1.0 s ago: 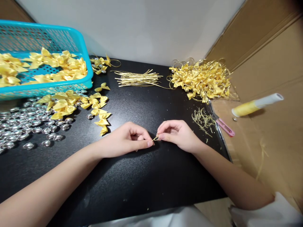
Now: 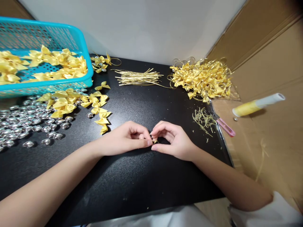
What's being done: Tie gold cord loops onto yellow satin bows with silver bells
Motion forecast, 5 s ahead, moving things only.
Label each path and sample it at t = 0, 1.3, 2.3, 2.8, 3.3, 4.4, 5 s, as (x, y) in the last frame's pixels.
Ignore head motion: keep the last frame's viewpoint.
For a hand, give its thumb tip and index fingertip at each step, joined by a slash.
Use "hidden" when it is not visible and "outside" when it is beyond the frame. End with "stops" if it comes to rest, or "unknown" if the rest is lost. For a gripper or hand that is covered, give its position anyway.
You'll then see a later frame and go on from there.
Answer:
left hand: (153, 145)/(149, 150) (151, 145)/(147, 149) (145, 146)/(137, 149) (149, 146)/(150, 145) (154, 140)/(151, 148) (151, 141)/(150, 147) (149, 143)/(149, 148)
right hand: (152, 150)/(153, 137) (166, 144)/(162, 129) (157, 138)/(158, 135) (156, 139)/(156, 138) (154, 141)/(155, 135) (157, 141)/(156, 134) (160, 136)/(158, 136)

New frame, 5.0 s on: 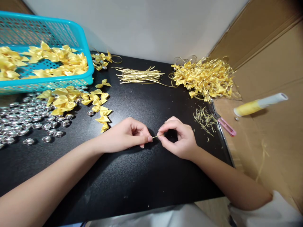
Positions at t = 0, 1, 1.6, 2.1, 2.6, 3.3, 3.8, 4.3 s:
gold cord loop: (156, 137) (157, 137) (149, 146) (147, 145) (147, 144) (147, 146) stops
pink thread snips: (225, 125) (225, 125) (225, 125) (224, 123) (223, 122) (169, 130) (169, 136) (170, 137)
left hand: (150, 141)/(150, 146) (152, 145)/(150, 149) (158, 139)/(156, 143) (154, 136)/(152, 139) (156, 137)/(153, 137) (155, 136)/(155, 138) (159, 139)/(154, 146) (157, 139)/(154, 146)
right hand: (161, 135)/(160, 134) (163, 131)/(167, 132) (157, 135)/(163, 135) (203, 114)/(205, 109) (220, 122)/(222, 122) (173, 131)/(171, 134) (166, 138)/(165, 140) (166, 138)/(168, 142)

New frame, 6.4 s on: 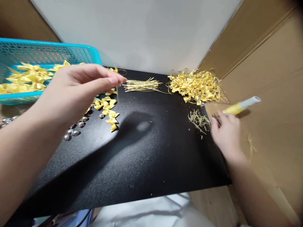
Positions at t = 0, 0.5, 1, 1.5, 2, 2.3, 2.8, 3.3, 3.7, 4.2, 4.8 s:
gold cord loop: (117, 95) (128, 102) (151, 135) (161, 143) hidden hidden hidden hidden hidden hidden hidden
pink thread snips: (217, 119) (220, 125) stops
yellow satin bow: (114, 127) (114, 127) (114, 127) (114, 127) (119, 124) (153, 122) (160, 126) (162, 130) (159, 135) (159, 130) (157, 131)
thin metal needle: hidden hidden hidden (164, 115) (167, 118) hidden hidden hidden hidden (164, 131) (161, 135)
left hand: (121, 81)/(122, 81) (129, 84)/(126, 91) (147, 141)/(151, 145) (143, 147)/(152, 144) (118, 129)/(117, 131) (151, 120)/(147, 125) (159, 129)/(160, 128) (161, 134)/(158, 132) (160, 128)/(157, 129) (158, 133)/(158, 130) (157, 133)/(158, 127)
right hand: (210, 118)/(212, 112) (177, 133)/(187, 119) (151, 123)/(151, 124) (165, 121)/(163, 127) (168, 122)/(168, 132) (163, 129)/(162, 141) (162, 129)/(163, 141) (166, 130)/(168, 141) (161, 141)/(160, 144) (169, 135)/(170, 144) (165, 137)/(171, 146)

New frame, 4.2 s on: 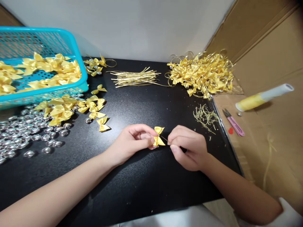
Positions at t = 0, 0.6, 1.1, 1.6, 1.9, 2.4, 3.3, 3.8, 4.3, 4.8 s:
yellow satin bow: (159, 137) (154, 140) (151, 137) (152, 138) (152, 138) (151, 138) (151, 135) (149, 135) (156, 135) (153, 133)
left hand: (157, 141)/(157, 138) (156, 142)/(157, 134) (155, 143)/(156, 133) (156, 145)/(158, 135) (155, 144)/(158, 134) (155, 145)/(158, 135) (155, 141)/(156, 128) (157, 139)/(152, 137) (160, 140)/(155, 132) (155, 137)/(147, 137)
right hand: (172, 146)/(173, 156) (166, 147)/(174, 157) (166, 145)/(174, 155) (165, 145)/(176, 156) (165, 145)/(176, 155) (166, 145)/(177, 155) (166, 133)/(161, 137) (160, 144)/(164, 147) (162, 139)/(163, 143) (162, 142)/(164, 149)

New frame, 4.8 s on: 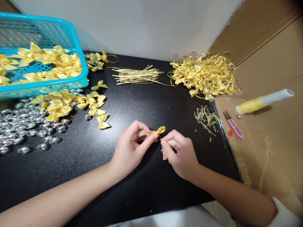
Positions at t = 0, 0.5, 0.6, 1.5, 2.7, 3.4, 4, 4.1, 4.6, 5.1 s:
yellow satin bow: (157, 132) (158, 132) (158, 132) (159, 133) (159, 139) (158, 138) (153, 132) (153, 133) (156, 137) (156, 138)
left hand: (157, 137)/(148, 136) (156, 137)/(149, 141) (156, 137)/(149, 141) (154, 140)/(142, 153) (159, 147)/(160, 125) (158, 145)/(152, 135) (155, 137)/(155, 126) (156, 137)/(155, 126) (158, 144)/(160, 131) (157, 145)/(160, 130)
right hand: (163, 142)/(165, 149) (163, 141)/(165, 148) (163, 141)/(166, 148) (162, 142)/(163, 149) (160, 141)/(161, 145) stops

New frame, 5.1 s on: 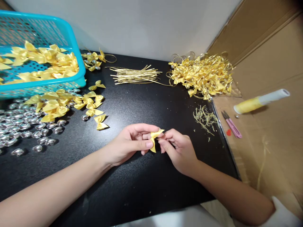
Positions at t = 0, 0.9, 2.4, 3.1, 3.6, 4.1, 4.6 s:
gold cord loop: hidden hidden hidden (167, 146) (178, 129) (160, 136) (153, 135)
yellow satin bow: (154, 138) (154, 139) (156, 136) (160, 140) (161, 141) (153, 142) (146, 134)
left hand: (156, 145)/(158, 130) (155, 146)/(160, 130) (158, 143)/(162, 128) (163, 148)/(168, 133) (163, 148)/(168, 135) (155, 141)/(163, 132) (77, 121)/(80, 116)
right hand: (160, 140)/(161, 145) (159, 139)/(159, 145) (163, 136)/(161, 134) (164, 135)/(162, 133) (195, 117)/(194, 121) (172, 130)/(173, 128) (162, 135)/(162, 135)

